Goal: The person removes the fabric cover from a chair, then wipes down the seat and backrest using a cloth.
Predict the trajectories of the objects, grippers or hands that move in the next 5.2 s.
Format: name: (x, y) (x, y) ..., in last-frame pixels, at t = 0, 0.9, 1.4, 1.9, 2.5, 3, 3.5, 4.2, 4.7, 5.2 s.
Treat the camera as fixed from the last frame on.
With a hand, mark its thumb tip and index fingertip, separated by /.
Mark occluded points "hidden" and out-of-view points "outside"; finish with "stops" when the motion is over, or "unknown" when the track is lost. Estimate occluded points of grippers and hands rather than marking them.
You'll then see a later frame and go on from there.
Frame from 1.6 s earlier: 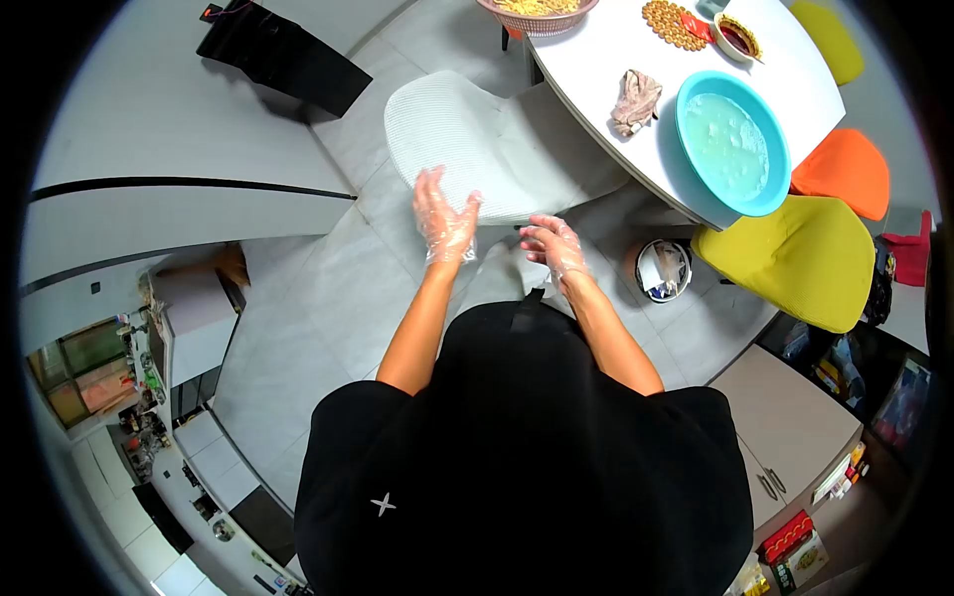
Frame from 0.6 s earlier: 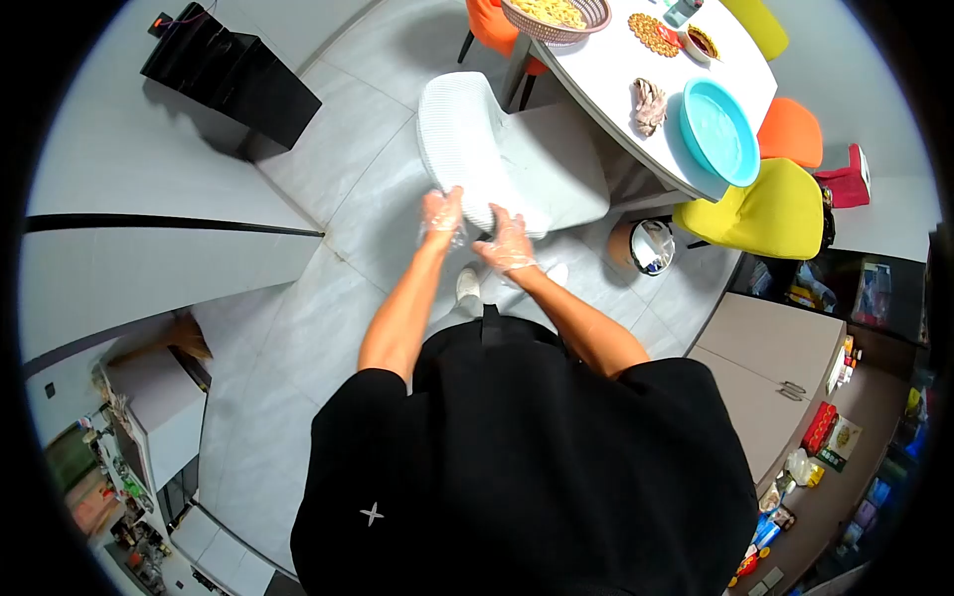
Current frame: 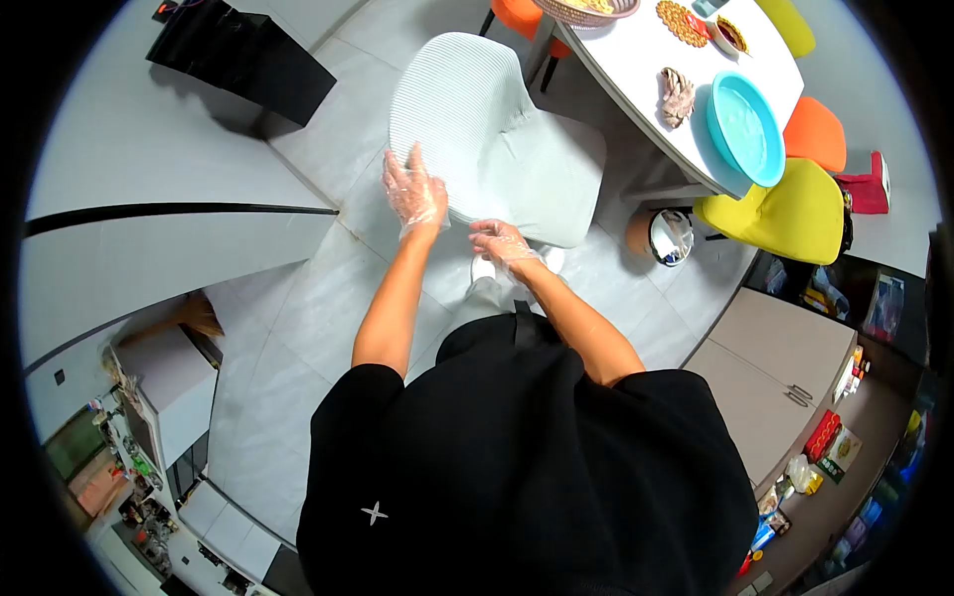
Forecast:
light gray ribbed chair cover: (489, 146) (475, 155) (475, 155) (472, 167) (467, 161) (483, 158) (443, 137) (459, 130) (458, 137) (473, 146)
left hand: (434, 178)/(412, 151) (523, 174)/(508, 156) (563, 229)/(559, 220) (561, 230)/(558, 203) (564, 233)/(559, 203) (560, 211)/(554, 205) (544, 178)/(525, 170) (463, 221)/(461, 205) (433, 234)/(436, 233) (447, 229)/(457, 228)
right hand: (473, 240)/(472, 229) (582, 226)/(579, 223) (580, 249)/(579, 247) (592, 213)/(577, 220) (583, 227)/(572, 225) (595, 195)/(597, 197) (532, 165)/(522, 154) (533, 181)/(528, 184) (473, 201)/(469, 205) (517, 212)/(513, 217)

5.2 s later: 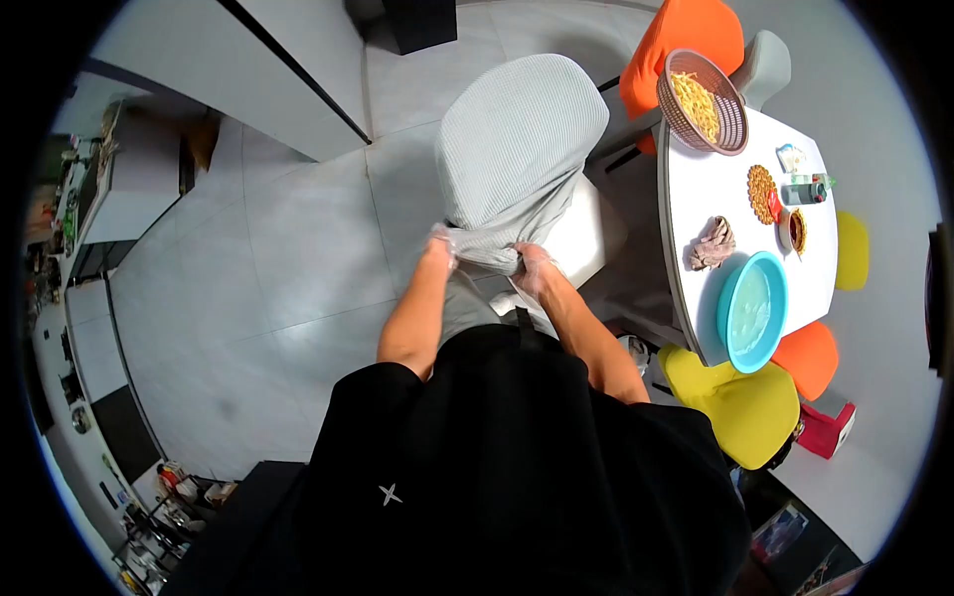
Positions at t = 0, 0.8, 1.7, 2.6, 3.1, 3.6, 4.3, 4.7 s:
light gray ribbed chair cover: (517, 167) (569, 85) (445, 62) (398, 134) (418, 258) (436, 343) (558, 437) (608, 446)
left hand: (444, 217)/(453, 223) (558, 3)/(548, 2) (400, 25)/(415, 31) (335, 77)/(344, 85) (363, 242)/(364, 246) (383, 311)/(395, 306) (590, 358)/(584, 357) (547, 425)/(540, 424)
right hand: (511, 242)/(505, 245) (624, 151)/(615, 144) (486, 42)/(474, 42) (440, 110)/(435, 117) (463, 262)/(458, 260) (516, 397)/(514, 388) (617, 488)/(614, 478) (549, 486)/(546, 486)

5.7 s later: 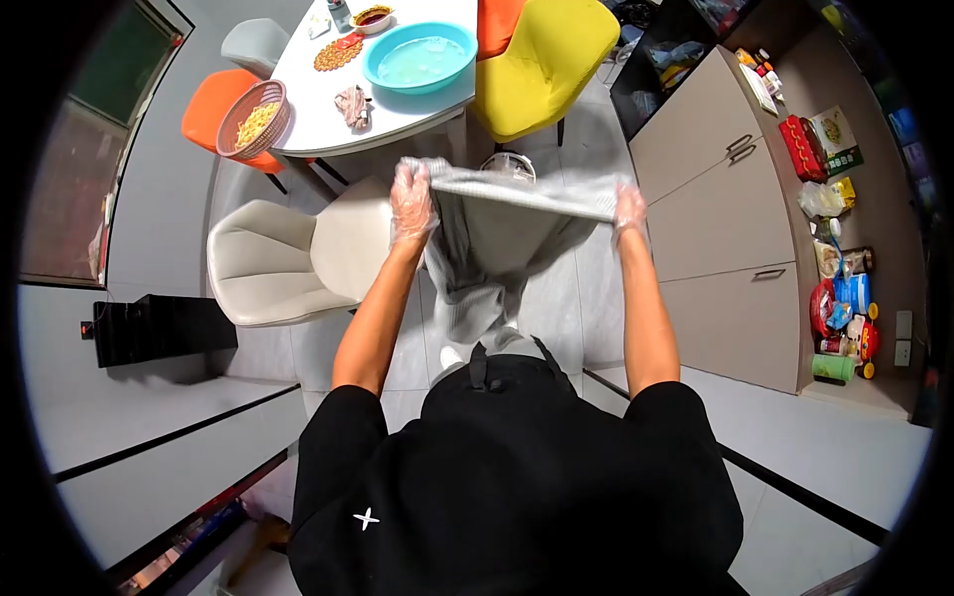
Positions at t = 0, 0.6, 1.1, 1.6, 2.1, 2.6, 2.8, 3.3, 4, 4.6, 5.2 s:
light gray ribbed chair cover: (507, 231) (502, 233) (537, 184) (550, 111) (574, 44) (593, 18) (603, 0) (585, 34) (549, 22) stops
pink patterned cloth: (353, 107) (353, 107) (353, 107) (353, 107) (353, 107) (353, 107) (353, 107) (353, 107) (353, 107) (351, 106) (276, 212)
left hand: (423, 172)/(425, 172) (424, 185)/(427, 182) (557, 184)/(535, 149) (546, 86)/(535, 81) (557, 70)/(548, 39) (554, 16)/(546, 12) outside (554, 25)/(548, 23) (412, 144)/(408, 146) (346, 161)/(340, 166) (275, 202)/(273, 224)
right hand: (618, 186)/(624, 189) (586, 213)/(594, 213) (565, 151)/(558, 137) (558, 122)/(570, 94) (595, 25)/(601, 26) (611, 2)/(613, 5) outside (611, 25)/(610, 34) (423, 119)/(418, 124) (342, 123)/(352, 121) (303, 207)/(299, 204)

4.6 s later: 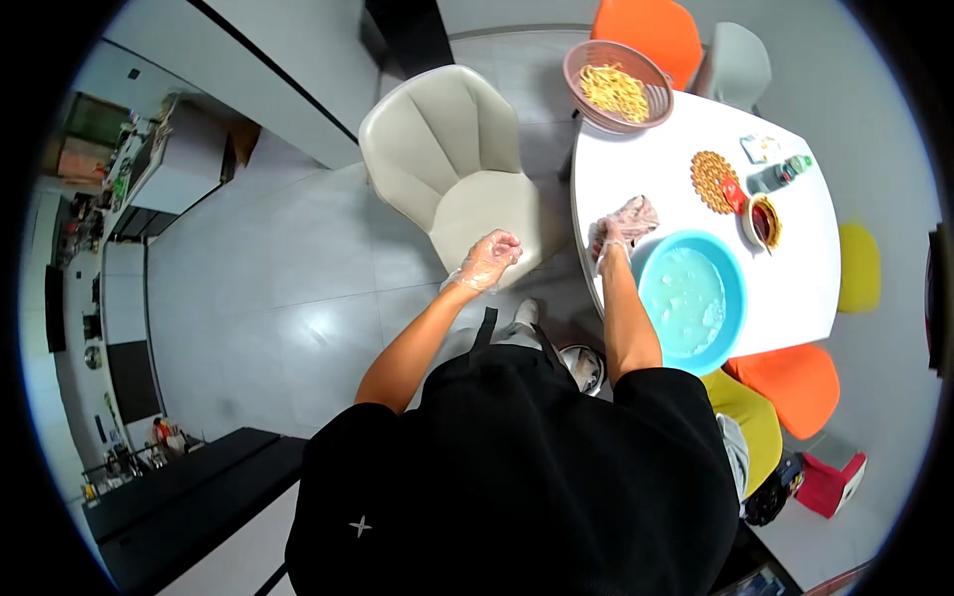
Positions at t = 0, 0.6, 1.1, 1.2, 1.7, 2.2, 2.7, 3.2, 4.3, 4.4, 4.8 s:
pink patterned cloth: (629, 222) (452, 172) (416, 180) (419, 176) (416, 153) (406, 146) (429, 156) (442, 191) (435, 148) (431, 148) (424, 171)
left hand: (518, 253)/(516, 244) (451, 179)/(444, 168) (385, 158)/(407, 164) (386, 158)/(401, 161) (390, 114)/(397, 102) (317, 98)/(315, 86) (377, 129)/(383, 101) (441, 131)/(460, 130) (365, 111)/(379, 117) (362, 111)/(377, 117) (348, 115)/(367, 116)
right hand: (602, 217)/(603, 230) (441, 222)/(452, 210) (407, 173)/(420, 161) (418, 170)/(433, 157) (428, 161)/(435, 136) (509, 145)/(509, 140) (406, 131)/(416, 125) (471, 129)/(474, 107) (522, 118)/(513, 121) (507, 135)/(498, 138) (518, 152)/(505, 157)

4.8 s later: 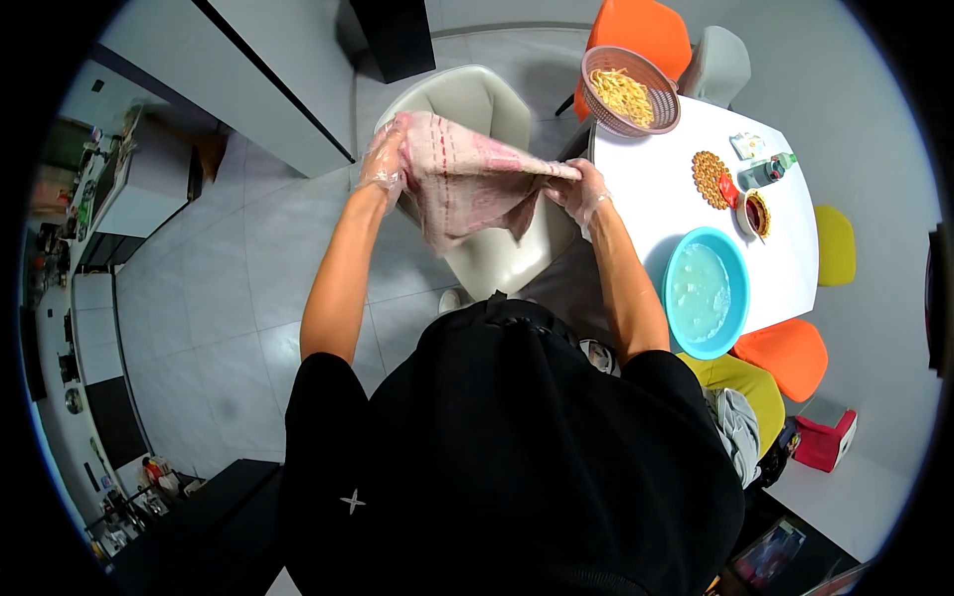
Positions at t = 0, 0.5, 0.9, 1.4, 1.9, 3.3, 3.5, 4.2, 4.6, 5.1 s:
pink patterned cloth: (474, 179) (471, 168) (476, 168) (470, 159) (497, 153) (491, 177) (482, 163) (495, 137) (521, 191) (510, 224)
left hand: (404, 112)/(416, 115) (414, 112)/(422, 112) (389, 127)/(382, 125) (386, 158)/(389, 115) (380, 130)/(378, 118) (483, 149)/(483, 135) (443, 137)/(443, 125) (439, 53)/(447, 50) (452, 156)/(502, 158) (478, 194)/(472, 176)
right hand: (569, 161)/(554, 164) (561, 154)/(558, 165) (569, 130)/(571, 130) (557, 128)/(553, 113) (594, 125)/(595, 112) (506, 154)/(518, 132) (522, 151)/(530, 143) (536, 160)/(512, 125) (540, 137)/(518, 141) (542, 206)/(533, 199)

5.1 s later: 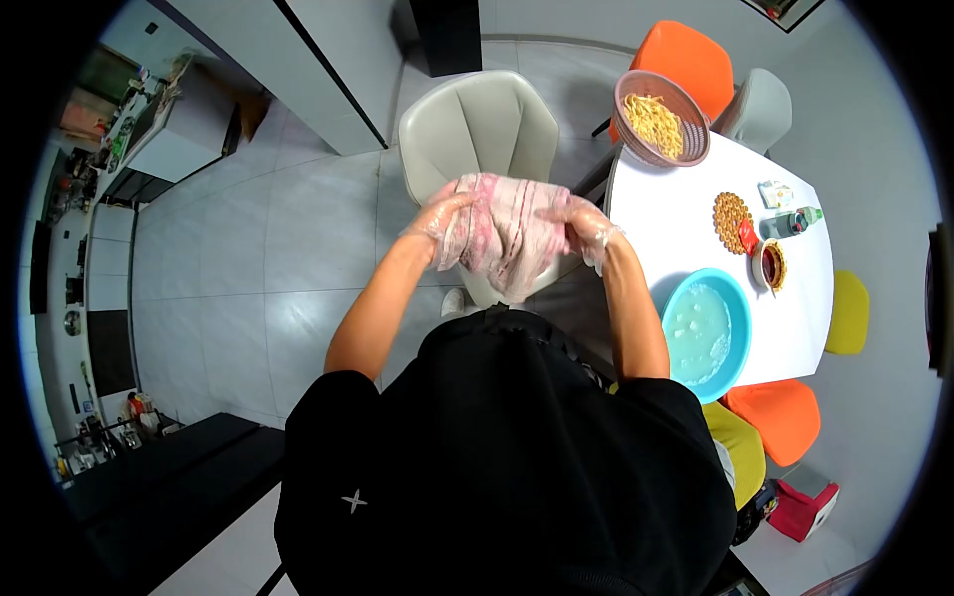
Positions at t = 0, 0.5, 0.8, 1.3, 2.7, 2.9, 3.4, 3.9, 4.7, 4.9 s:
pink patterned cloth: (507, 228) (526, 190) (555, 227) (516, 208) (418, 106) (456, 81) (436, 124) (427, 192) (457, 180) (464, 203)
left hand: (478, 193)/(479, 176) (474, 173)/(479, 156) (489, 186)/(492, 179) (447, 177)/(441, 177) (386, 92)/(417, 109) (392, 91)/(418, 110) (409, 85)/(430, 94) (425, 99)/(426, 97) (430, 108)/(429, 96) (430, 108)/(430, 95)
right hand: (539, 215)/(534, 208) (580, 178)/(569, 164) (596, 200)/(568, 191) (543, 195)/(520, 194) (406, 127)/(409, 95) (460, 82)/(453, 72) (412, 145)/(417, 129) (415, 198)/(422, 203) (458, 173)/(463, 180) (458, 195)/(470, 195)

